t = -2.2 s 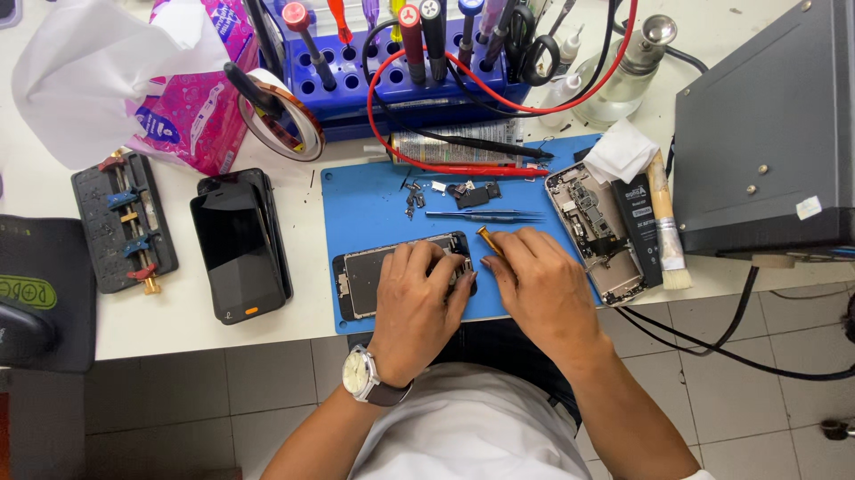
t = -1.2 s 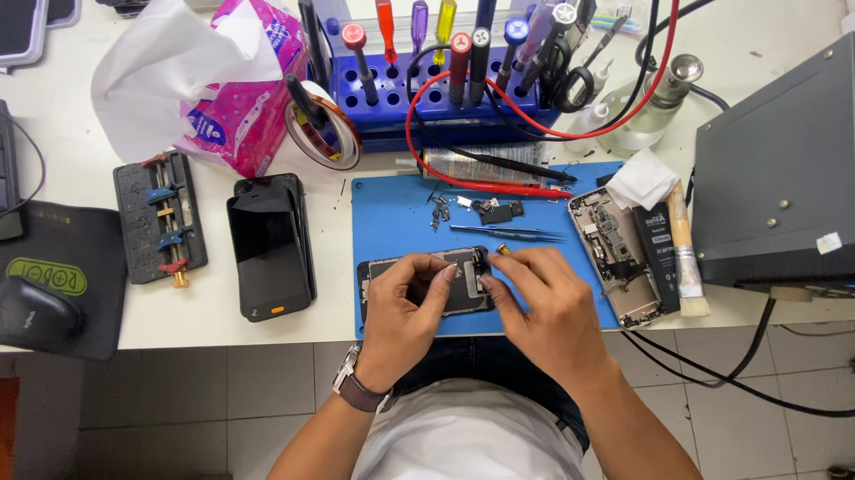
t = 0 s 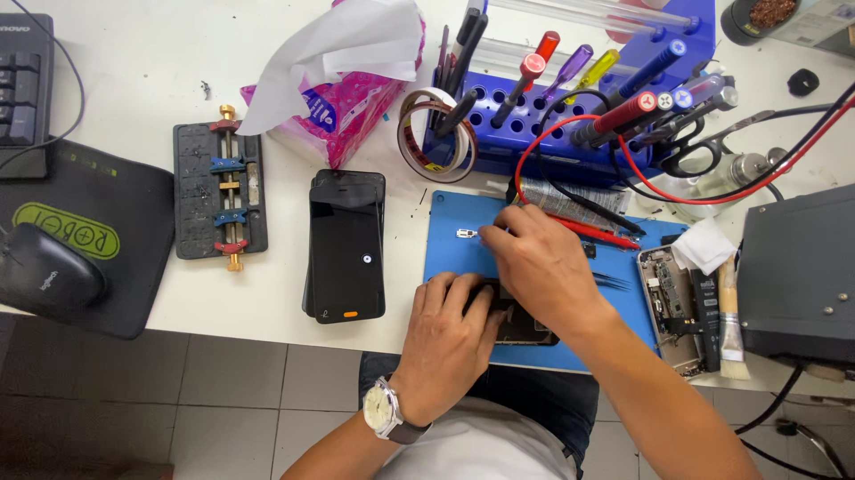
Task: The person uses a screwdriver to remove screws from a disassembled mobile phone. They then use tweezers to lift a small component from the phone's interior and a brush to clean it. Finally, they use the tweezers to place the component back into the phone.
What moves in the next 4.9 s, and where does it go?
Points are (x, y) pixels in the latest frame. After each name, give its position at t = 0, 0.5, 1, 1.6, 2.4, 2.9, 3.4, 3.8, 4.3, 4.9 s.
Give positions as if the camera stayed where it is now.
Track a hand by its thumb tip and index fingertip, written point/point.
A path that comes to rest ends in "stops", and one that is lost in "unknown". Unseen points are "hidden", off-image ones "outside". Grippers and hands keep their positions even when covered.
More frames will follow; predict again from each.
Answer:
blue metal tweezers: (604, 280) (557, 264) (570, 277) (656, 354) (635, 368) (639, 353) (636, 344) (634, 329) stops
left hand: (496, 312)/(491, 294) (539, 345)/(526, 308) (546, 345)/(539, 317) (548, 344)/(547, 317) (551, 343)/(548, 309) (558, 312)/(561, 304) (554, 303)/(553, 301) stops
right hand: (499, 235)/(489, 237) (587, 278)/(582, 266) (600, 285)/(595, 278) (601, 333)/(611, 325) (590, 340)/(599, 337) (594, 328)/(605, 325) (591, 327)/(602, 325) (593, 316)/(601, 318) (592, 314)/(596, 313) (595, 322)/(600, 319)

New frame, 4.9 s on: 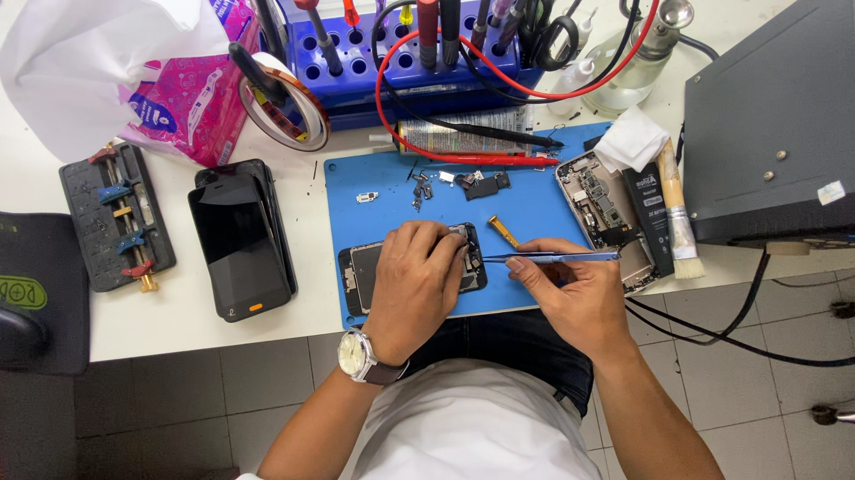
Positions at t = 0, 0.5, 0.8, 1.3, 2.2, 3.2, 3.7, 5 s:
blue metal tweezers: (550, 257) (548, 262) (546, 261) (550, 264) (576, 252) (546, 224) (585, 258) (585, 258)
wooden-handled brush: (676, 211) (676, 211) (676, 211) (676, 211) (676, 211) (676, 211) (676, 211) (674, 173)
small black and silver phone component: hidden hidden hidden hidden hidden (446, 235) (507, 233) (566, 220)
left hand: (462, 249)/(461, 243) (462, 249)/(462, 243) (463, 249)/(462, 243) (464, 249)/(464, 245) (487, 265)/(490, 248) (433, 230)/(456, 220) (492, 227)/(516, 221) (555, 212)/(579, 207)
right hand: (509, 258)/(516, 253) (508, 264)/(512, 258) (504, 264)/(508, 257) (506, 264)/(510, 262) (521, 253)/(526, 251) (534, 249)/(551, 213) (536, 241)/(559, 205) (658, 235)/(666, 155)

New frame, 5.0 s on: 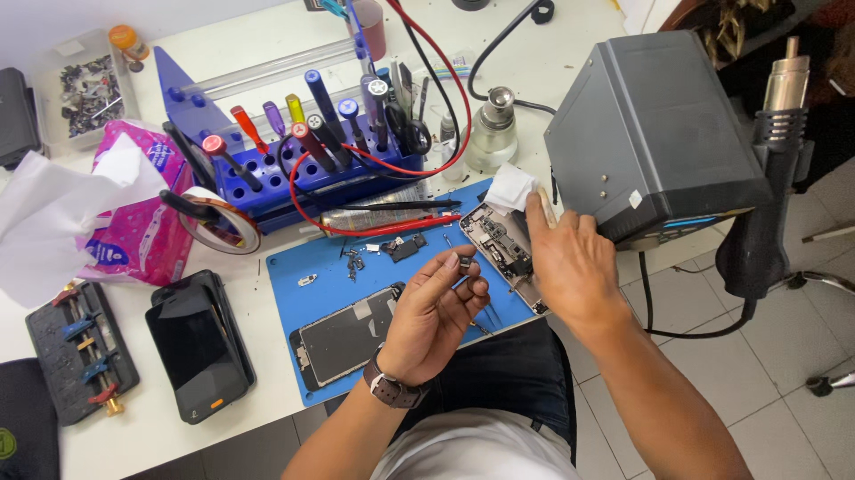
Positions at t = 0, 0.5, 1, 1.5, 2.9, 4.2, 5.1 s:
wooden-handled brush: (546, 208) (539, 212) (405, 197) (383, 223) (400, 218) (363, 231) (392, 244)
small black and silver phone component: (465, 264) (396, 243) (322, 231) (309, 230) (314, 244) (295, 243) (289, 249)
left hand: (453, 260)/(474, 252) (383, 244)/(399, 232) (308, 234)/(320, 217) (308, 236)/(318, 219) (311, 246)/(320, 229) (293, 252)/(299, 235) (276, 259)/(281, 238)
right hand: (551, 259)/(535, 196) (533, 230)/(536, 205) (365, 218)/(395, 176) (305, 226)/(323, 211) (294, 231)/(302, 223) (297, 242)/(303, 237) (320, 252)/(318, 249)

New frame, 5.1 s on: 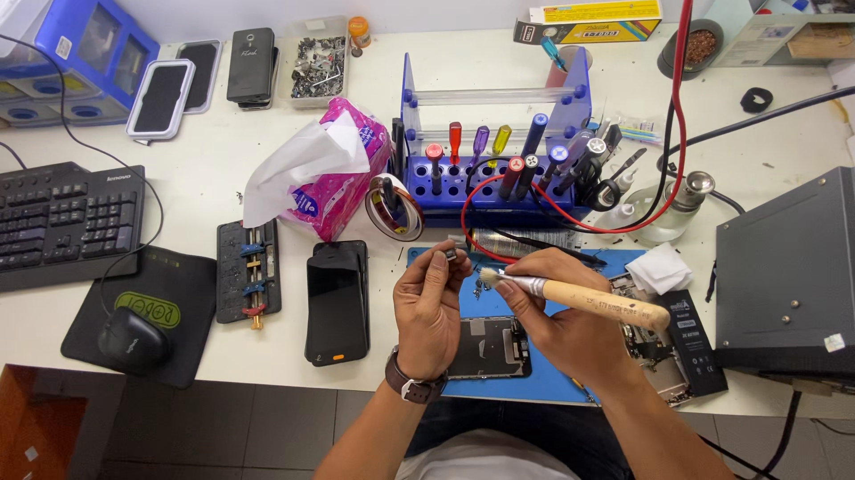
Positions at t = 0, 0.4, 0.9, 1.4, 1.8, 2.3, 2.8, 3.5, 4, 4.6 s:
wooden-handled brush: (574, 296) (545, 308) (589, 283) (609, 284) (612, 276) (545, 281) (575, 277) (612, 281) (602, 322) (609, 322)
small black and silver phone component: (452, 255) (457, 262) (467, 266) (462, 261) (464, 264) hidden hidden (452, 273) stops
left hand: (439, 260)/(448, 243) (456, 265)/(465, 250) (458, 267)/(468, 254) (453, 261)/(463, 252) (454, 259)/(461, 260) (459, 263)/(464, 271) (450, 272)/(452, 273) (457, 278)/(451, 280) (530, 365)/(513, 324) (527, 381)/(508, 335)
right hand: (500, 276)/(498, 272) (488, 266)/(492, 258) (489, 264)/(494, 257) (521, 264)/(527, 257) (530, 260)/(535, 254) (501, 265)/(502, 263) (507, 270)/(509, 266) (549, 283)/(554, 271) (610, 373)/(615, 337) (611, 372)/(618, 348)

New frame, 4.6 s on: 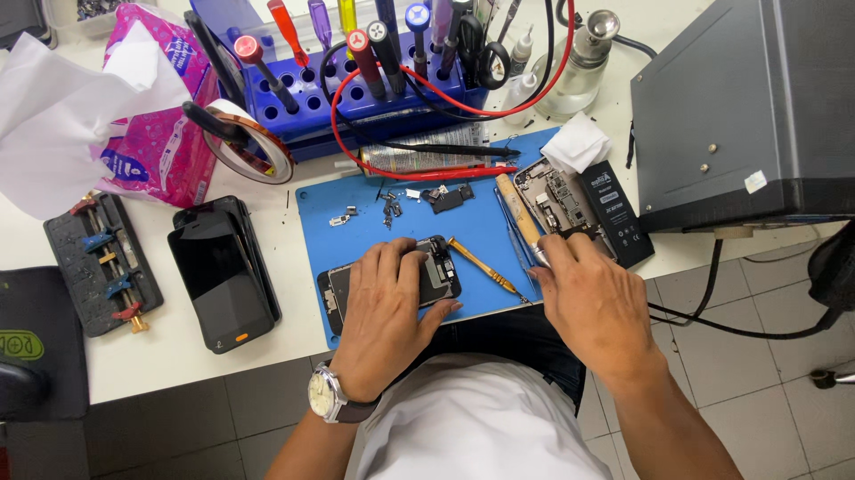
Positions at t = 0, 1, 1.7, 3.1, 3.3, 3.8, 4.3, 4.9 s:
blue metal tweezers: (517, 247) (517, 247) (517, 247) (486, 219) (481, 212) (478, 210) (506, 224) (470, 220)
wooden-handled brush: (524, 224) (502, 203) stops
left hand: (454, 307)/(424, 265) (455, 294)/(434, 246) (433, 254)/(425, 229) (437, 275)/(438, 225) (431, 274)/(437, 231) (432, 267)/(437, 251) stops
right hand: (537, 273)/(541, 246) (497, 251)/(503, 233) (495, 240)/(493, 213) (487, 239)/(486, 202) (487, 239)/(483, 203) (495, 236)/(484, 204) (509, 218)/(502, 209) (472, 235)/(480, 213)

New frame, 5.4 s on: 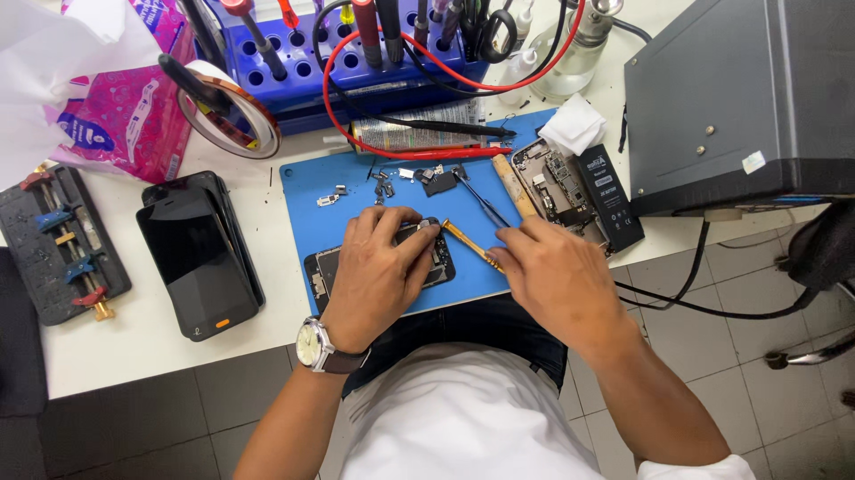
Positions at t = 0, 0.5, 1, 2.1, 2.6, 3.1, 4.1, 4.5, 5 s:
gold precision screwdriver: (477, 248) (471, 239) (470, 225) stops
blue metal tweezers: (482, 204) (482, 204) (482, 204) (515, 222) (500, 232) (500, 228) (503, 228) (500, 235) (499, 238)
right hand: (497, 246)/(499, 236) (485, 252)/(487, 237) (493, 231)/(504, 223) (477, 243)/(488, 223) (463, 239)/(469, 231) (462, 234)/(473, 228) (465, 229)/(477, 227) (462, 237)/(469, 238) (461, 241)/(470, 238)

